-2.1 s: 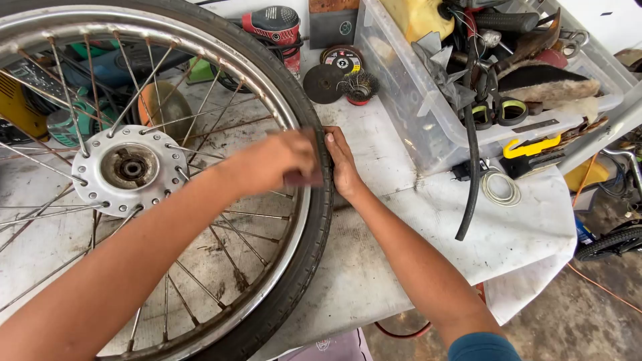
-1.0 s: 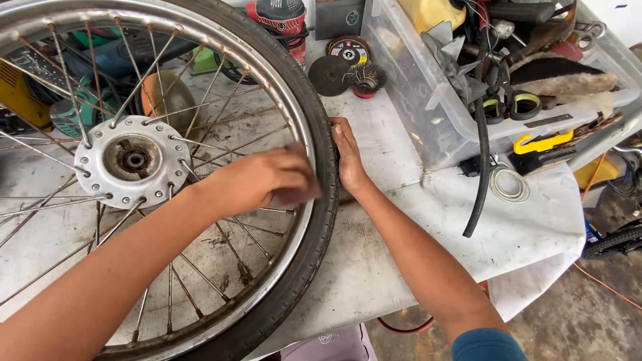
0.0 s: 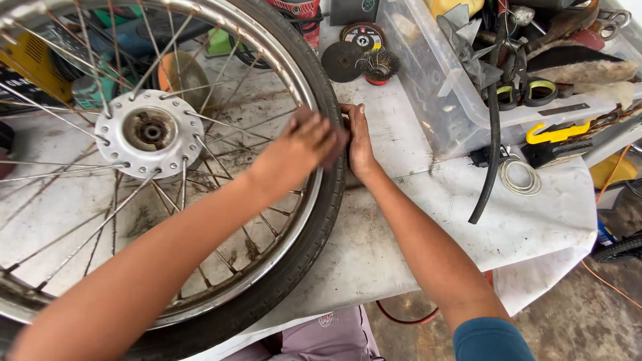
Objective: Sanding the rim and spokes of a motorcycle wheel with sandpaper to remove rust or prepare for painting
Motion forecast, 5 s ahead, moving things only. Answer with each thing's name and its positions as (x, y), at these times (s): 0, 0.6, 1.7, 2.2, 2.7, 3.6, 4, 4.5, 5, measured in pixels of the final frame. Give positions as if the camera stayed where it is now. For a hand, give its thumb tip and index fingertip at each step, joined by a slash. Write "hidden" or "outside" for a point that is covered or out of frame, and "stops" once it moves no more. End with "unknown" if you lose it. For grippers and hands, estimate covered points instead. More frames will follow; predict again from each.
reddish-brown sandpaper piece: (319, 134) (313, 108) (311, 111) (322, 126) (321, 127) (303, 229) (305, 227) (326, 170) (368, 102)
left hand: (308, 157)/(333, 140) (294, 135)/(327, 112) (290, 137)/(323, 117) (302, 154)/(332, 128) (316, 152)/(336, 122) (304, 257)/(324, 228) (311, 255)/(326, 225) (327, 189)/(343, 163) (223, 136)/(218, 91)
right hand: (366, 105)/(336, 107) (351, 115)/(328, 101) (353, 110)/(339, 101) (365, 105)/(330, 110) (370, 108)/(333, 109) (315, 122)/(327, 99) (318, 121)/(327, 100) (336, 171)/(338, 129) (363, 102)/(363, 93)

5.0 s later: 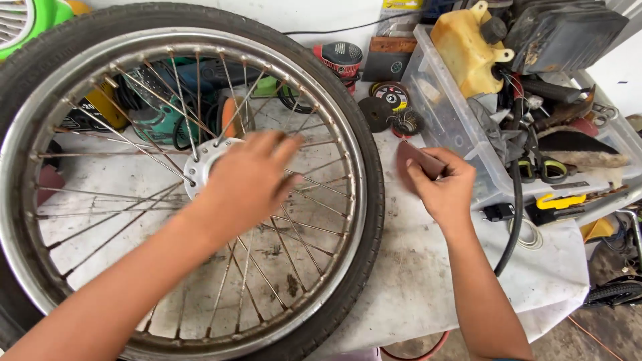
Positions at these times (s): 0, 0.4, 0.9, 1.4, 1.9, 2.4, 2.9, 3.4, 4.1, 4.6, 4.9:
reddish-brown sandpaper piece: (417, 163) (358, 137) (353, 140) (348, 133) (355, 138) (275, 133) (261, 139) (289, 98) (293, 149) (299, 147) (303, 152)
left hand: (295, 182)/(298, 145) (128, 141)/(95, 96) (118, 133)/(89, 94) (127, 130)/(95, 106) (130, 130)/(101, 121) (117, 132)/(96, 126) (123, 132)/(99, 133) (121, 131)/(100, 127) (124, 133)/(103, 132) stops
right hand: (411, 162)/(414, 156) (339, 144)/(352, 123) (335, 157)/(340, 133) (341, 156)/(340, 128) (353, 160)/(349, 135) (279, 161)/(264, 128) (259, 160)/(251, 150) (281, 110)/(288, 87) (292, 167)/(271, 153) (313, 160)/(288, 153) (318, 163)/(295, 159)

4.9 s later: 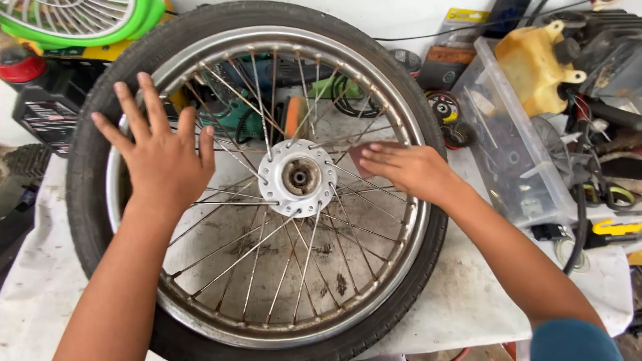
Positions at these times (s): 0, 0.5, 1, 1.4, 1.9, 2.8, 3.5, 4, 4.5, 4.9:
reddish-brown sandpaper piece: (369, 157) (352, 146) (362, 155) (348, 145) (341, 142) (400, 110) (332, 101) (343, 94) (309, 120) (309, 89)
left hand: (209, 128)/(189, 122) (211, 127)/(192, 120) (209, 128)/(194, 128) (215, 129)/(198, 120) (214, 130)/(200, 127) (221, 132)/(207, 129) stops
right hand: (382, 169)/(363, 164) (368, 163)/(339, 167) (379, 167)/(353, 153) (362, 171)/(337, 168) (357, 164)/(359, 172) (406, 122)/(389, 107) (333, 111)/(325, 105) (344, 109)/(333, 99) (324, 133)/(317, 141) (308, 125)/(299, 88)

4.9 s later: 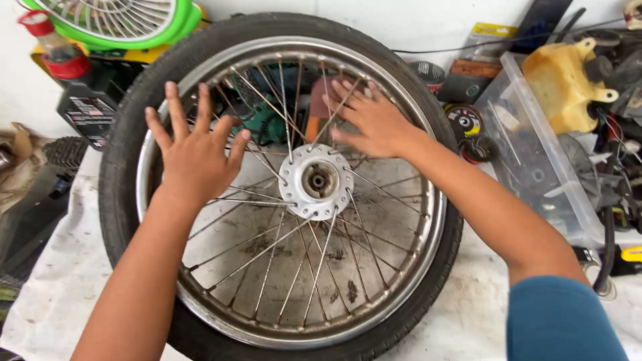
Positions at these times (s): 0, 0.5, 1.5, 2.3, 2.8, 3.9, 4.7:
reddish-brown sandpaper piece: (332, 97) (340, 114) (308, 74) (305, 88) (311, 101) (303, 128) (278, 81)
right hand: (329, 132)/(323, 96) (367, 131)/(344, 117) (302, 107)/(293, 102) (312, 121)/(304, 120) (313, 93)/(308, 89) (302, 133)/(294, 132) (278, 117)/(261, 94)

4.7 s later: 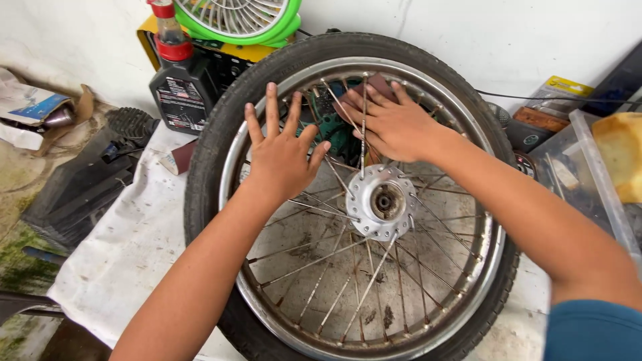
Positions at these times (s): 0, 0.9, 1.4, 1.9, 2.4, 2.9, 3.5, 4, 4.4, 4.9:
reddish-brown sandpaper piece: (364, 99) (381, 125) (384, 139) (389, 147) (414, 71) (342, 103) (345, 124) (345, 103) (349, 109) (333, 106)
left hand: (330, 144)/(310, 135) (329, 145)/(312, 138) (327, 147)/(311, 139) (328, 147)/(314, 135) (272, 148)/(262, 97) (270, 152)/(260, 97) (271, 154)/(261, 98) (274, 156)/(261, 99) (275, 159)/(261, 99) (275, 163)/(259, 103)
right hand: (357, 133)/(343, 108) (380, 155)/(370, 153) (389, 148)/(378, 147) (381, 144)/(384, 153) (441, 66)/(434, 59) (346, 130)/(312, 106) (348, 154)/(319, 149) (335, 142)/(307, 121) (337, 148)/(311, 130) (339, 117)/(324, 106)

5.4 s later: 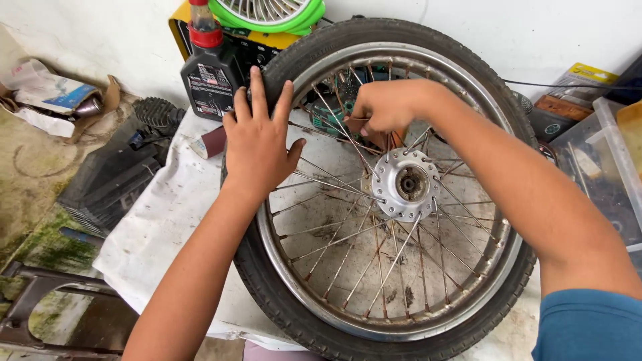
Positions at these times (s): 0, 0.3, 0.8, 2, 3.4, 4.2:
reddish-brown sandpaper piece: (371, 130) (354, 90) (352, 121) (358, 135) (353, 122) (343, 115)
right hand: (367, 134)/(363, 137) (354, 110)/(346, 96) (357, 98)/(342, 97) (363, 162)/(353, 114) (359, 139)/(364, 92) (345, 140)/(368, 100)

